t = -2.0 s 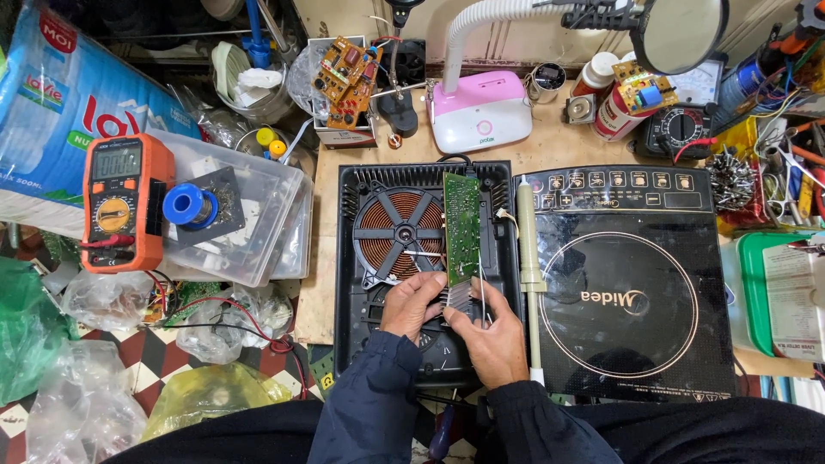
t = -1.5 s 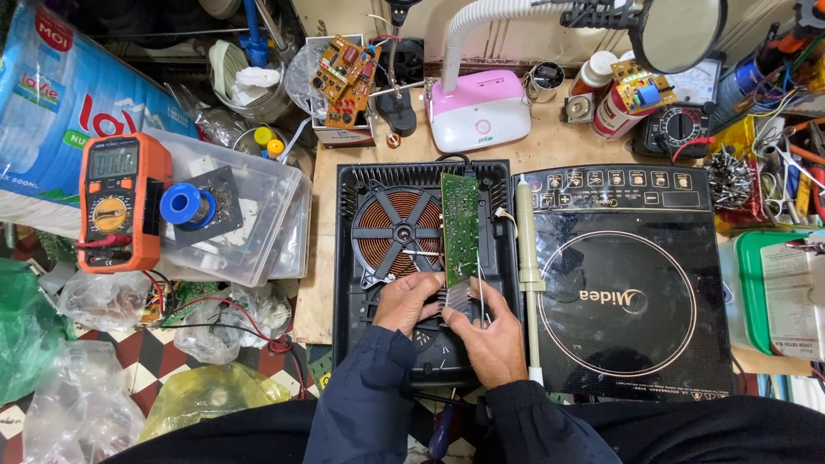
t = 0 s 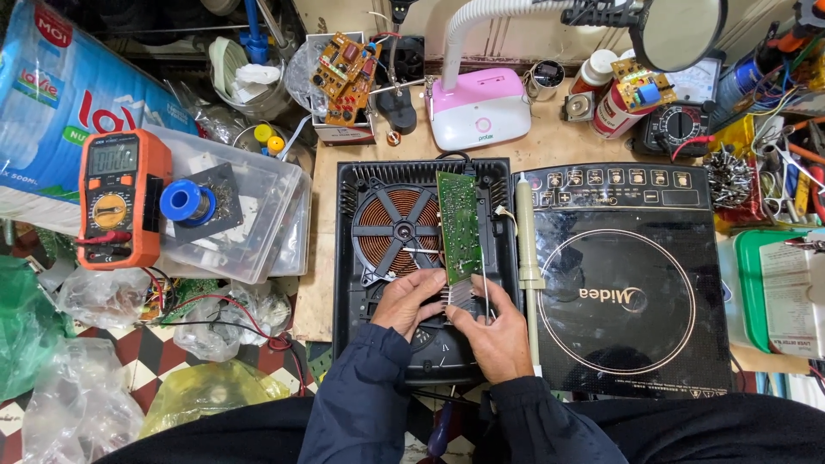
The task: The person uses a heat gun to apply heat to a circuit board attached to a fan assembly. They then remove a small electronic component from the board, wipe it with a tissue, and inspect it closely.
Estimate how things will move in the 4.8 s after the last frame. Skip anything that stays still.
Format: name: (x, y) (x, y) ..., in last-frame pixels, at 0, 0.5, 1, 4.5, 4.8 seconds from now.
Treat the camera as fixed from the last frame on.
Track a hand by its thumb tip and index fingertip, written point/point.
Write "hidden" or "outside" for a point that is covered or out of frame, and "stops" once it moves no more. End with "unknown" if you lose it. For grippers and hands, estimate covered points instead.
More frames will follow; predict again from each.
right hand: (452, 309)/(470, 276) (449, 309)/(470, 277) (449, 307)/(469, 276) (701, 232)/(718, 204) outside

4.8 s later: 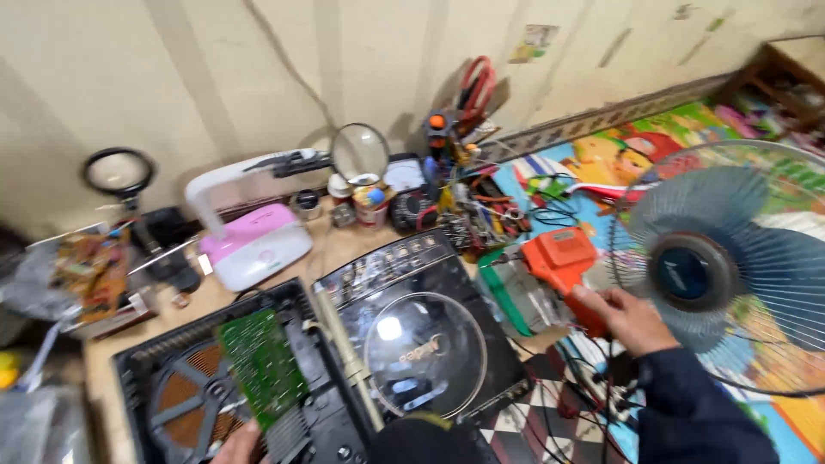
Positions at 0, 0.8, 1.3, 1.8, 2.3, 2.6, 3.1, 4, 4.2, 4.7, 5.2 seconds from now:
orange soldering gun: (565, 267) (618, 265) (611, 262) (499, 330) (363, 414) stops
left hand: (254, 415)/(260, 426) (249, 415)/(264, 409) (261, 425)/(261, 411) (259, 420)/(261, 414) (252, 422)/(261, 414) (263, 418)/(270, 415) (261, 421)/(269, 419) stops

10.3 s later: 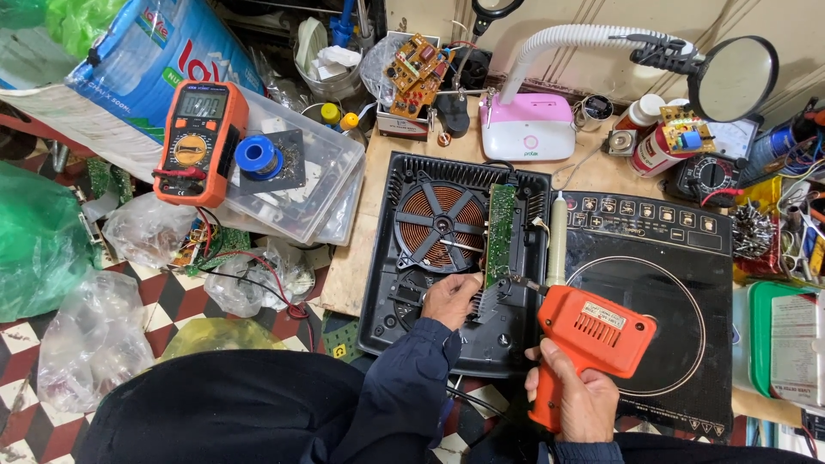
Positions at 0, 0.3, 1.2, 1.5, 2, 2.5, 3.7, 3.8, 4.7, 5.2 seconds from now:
orange soldering gun: (593, 338) (591, 338) (584, 335) (582, 334) (582, 334) (583, 337) (598, 341) (597, 341) (575, 338) (577, 333)
left hand: (480, 276)/(479, 282) (477, 274)/(476, 283) (477, 274)/(475, 284) (477, 274)/(476, 285) (477, 275)/(476, 286) (472, 275)/(472, 282) (487, 273)/(483, 278) (486, 275)/(482, 280) (466, 272)/(465, 269) (465, 271)/(464, 270)

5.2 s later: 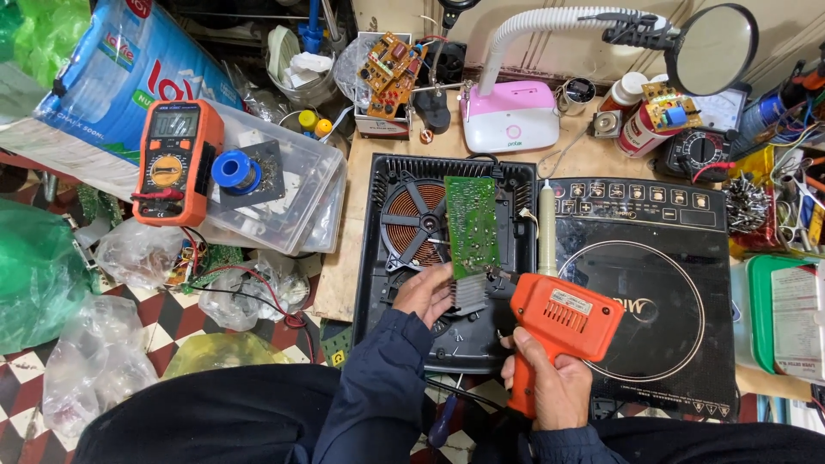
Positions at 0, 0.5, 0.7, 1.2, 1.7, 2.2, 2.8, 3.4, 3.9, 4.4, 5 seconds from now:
green circuit board with heat sink: (472, 235) (519, 236) (535, 236) (543, 231) (542, 229) (541, 230) (541, 228) (503, 242) (483, 238) (480, 238) (465, 236)
orange soldering gun: (562, 324) (627, 327) (623, 306) (634, 308) (630, 306) (629, 306) (626, 306) (605, 312) (586, 336) (569, 335) (561, 334)
left hand: (450, 268)/(450, 267) (500, 288)/(499, 286) (513, 290)/(510, 288) (545, 276)/(525, 282) (534, 277)/(520, 280) (534, 278)/(523, 281) (537, 268)/(520, 281) (494, 270)/(489, 277) (463, 272)/(465, 273) (463, 272)/(463, 275) (440, 267)/(437, 262)
right hand: (521, 331)/(514, 340) (571, 320)/(563, 318) (572, 298)/(563, 292) (589, 295)/(578, 288) (587, 294)/(581, 282) (586, 294)/(581, 281) (583, 295)/(579, 281) (567, 303)/(556, 292) (542, 342)/(519, 375) (528, 342)/(512, 367) (524, 341)/(502, 354)

